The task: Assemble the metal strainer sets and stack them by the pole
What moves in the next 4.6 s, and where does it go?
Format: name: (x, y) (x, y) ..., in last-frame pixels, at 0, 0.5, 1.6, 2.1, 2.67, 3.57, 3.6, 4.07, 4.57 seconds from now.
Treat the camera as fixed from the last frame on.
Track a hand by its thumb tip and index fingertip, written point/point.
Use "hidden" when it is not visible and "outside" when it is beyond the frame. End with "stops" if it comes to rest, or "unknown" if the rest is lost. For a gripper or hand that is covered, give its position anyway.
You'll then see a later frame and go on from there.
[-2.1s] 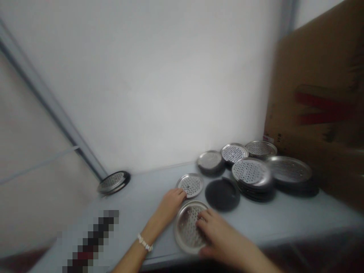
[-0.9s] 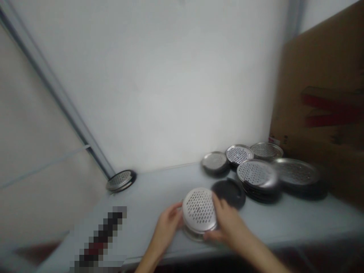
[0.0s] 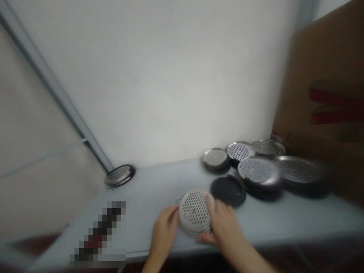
left hand: (177, 211)/(181, 207) (177, 212)/(181, 208) (176, 212)/(181, 208) (194, 228)/(190, 205) (199, 239)/(193, 209) (196, 239)/(193, 209) (196, 239)/(193, 209) (196, 240)/(193, 210) (189, 227)/(185, 208)
right hand: (199, 240)/(206, 197) (198, 239)/(205, 199) (198, 243)/(205, 203) (227, 198)/(230, 197) (209, 226)/(206, 205) (206, 234)/(202, 206) (206, 234)/(202, 206) (206, 235)/(203, 207) (202, 223)/(199, 210)

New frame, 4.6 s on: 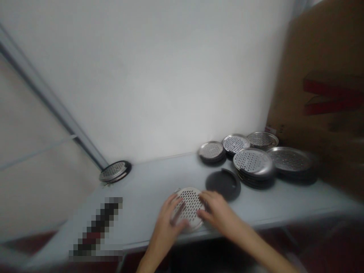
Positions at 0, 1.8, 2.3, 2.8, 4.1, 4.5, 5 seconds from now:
perforated steel strainer lid: (189, 207) (187, 203) (193, 220) (194, 222) (187, 205) (192, 201) (196, 201)
black round plastic base: (223, 185) (223, 185) (223, 185) (223, 185) (212, 192) (207, 196) (211, 198)
left hand: (186, 218)/(182, 200) (180, 206)/(178, 199) (175, 206)/(179, 204) (179, 207)/(181, 212) (176, 203)/(177, 208) (186, 211)/(174, 195) (192, 219)/(183, 195)
right hand: (199, 213)/(196, 201) (196, 199)/(200, 196) (199, 196)/(201, 204) (198, 194)/(199, 205) (227, 194)/(214, 182) (216, 195)/(204, 189) (216, 193)/(207, 184)

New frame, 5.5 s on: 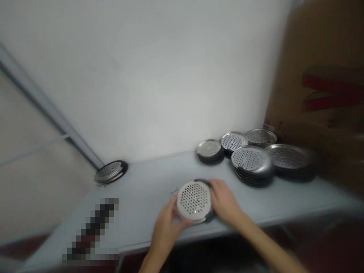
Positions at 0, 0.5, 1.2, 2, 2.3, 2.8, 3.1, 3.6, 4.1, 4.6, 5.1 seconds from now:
black round plastic base: (209, 197) (212, 200) (213, 202) (214, 201) (214, 200) (204, 202) (192, 196) (205, 191) (206, 193) (205, 195) (196, 194)
left hand: (189, 219)/(178, 196) (186, 219)/(178, 196) (185, 221)/(180, 196) (187, 220)/(181, 196) (188, 218)/(181, 195) (189, 224)/(180, 197) (174, 206)/(182, 211) (186, 192)/(197, 205) (191, 205)/(190, 198) (172, 190)/(174, 188) (175, 194)/(177, 192)
right hand: (213, 189)/(205, 184) (207, 201)/(202, 184) (211, 223)/(202, 183) (209, 222)/(201, 182) (209, 221)/(201, 182) (208, 217)/(203, 180) (208, 193)/(203, 176) (214, 180)/(212, 167) (214, 182)/(210, 173) (215, 183)/(210, 176) (212, 183)/(208, 180)

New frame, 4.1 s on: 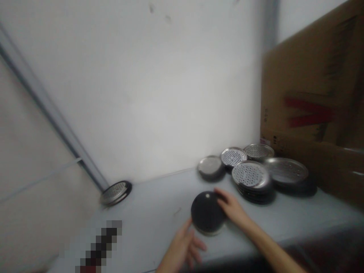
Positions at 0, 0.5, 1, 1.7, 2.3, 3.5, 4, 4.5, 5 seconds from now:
black round plastic base: (208, 212) (207, 213) (196, 210) (192, 209) stops
small metal screw fastener: (177, 212) (179, 211) (182, 211) (174, 218) hidden (199, 210) stops
left hand: (195, 226)/(194, 219) (176, 211)/(177, 208) (179, 214)/(181, 213) (172, 222)/(176, 225) (173, 224)/(176, 224) (200, 212)/(201, 213) (197, 209)/(199, 211) (198, 218)/(200, 217) (201, 213)/(200, 214)
right hand: (217, 200)/(213, 190) (218, 201)/(213, 194) (214, 201)/(210, 198) (210, 205)/(207, 206) (207, 206)/(205, 209) (197, 211)/(198, 212) (200, 216)/(197, 207) (199, 216)/(198, 213) (197, 214)/(199, 207)

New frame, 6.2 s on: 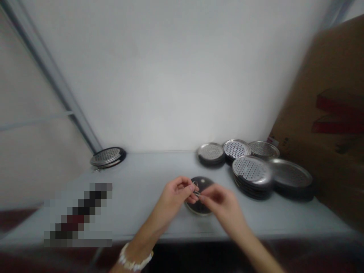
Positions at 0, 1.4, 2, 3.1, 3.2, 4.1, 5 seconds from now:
small metal screw fastener: (197, 193) (202, 192) (202, 198) (203, 200) (203, 200) (205, 196) (206, 199)
left hand: (198, 185)/(195, 188) (202, 192)/(201, 196) (206, 199)/(201, 206) (200, 199)/(201, 205) (200, 199)/(202, 205) (201, 197)/(203, 197) (204, 201)/(205, 207)
right hand: (198, 196)/(201, 198) (202, 196)/(203, 197) (198, 198)/(199, 202) (203, 203)/(203, 205) (203, 204)/(203, 204) (205, 200)/(205, 204) (206, 196)/(207, 198)

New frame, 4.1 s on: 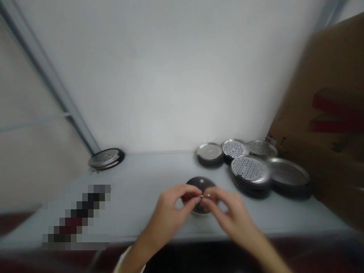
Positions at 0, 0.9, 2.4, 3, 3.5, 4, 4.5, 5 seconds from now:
left hand: (200, 197)/(202, 198) (203, 201)/(204, 208) (198, 203)/(204, 208) (199, 203)/(204, 209) (196, 197)/(201, 201) (200, 199)/(204, 201) stops
right hand: (203, 201)/(203, 205) (204, 196)/(205, 199) (204, 198)/(199, 202) (205, 198)/(198, 199) (207, 197)/(202, 195) stops

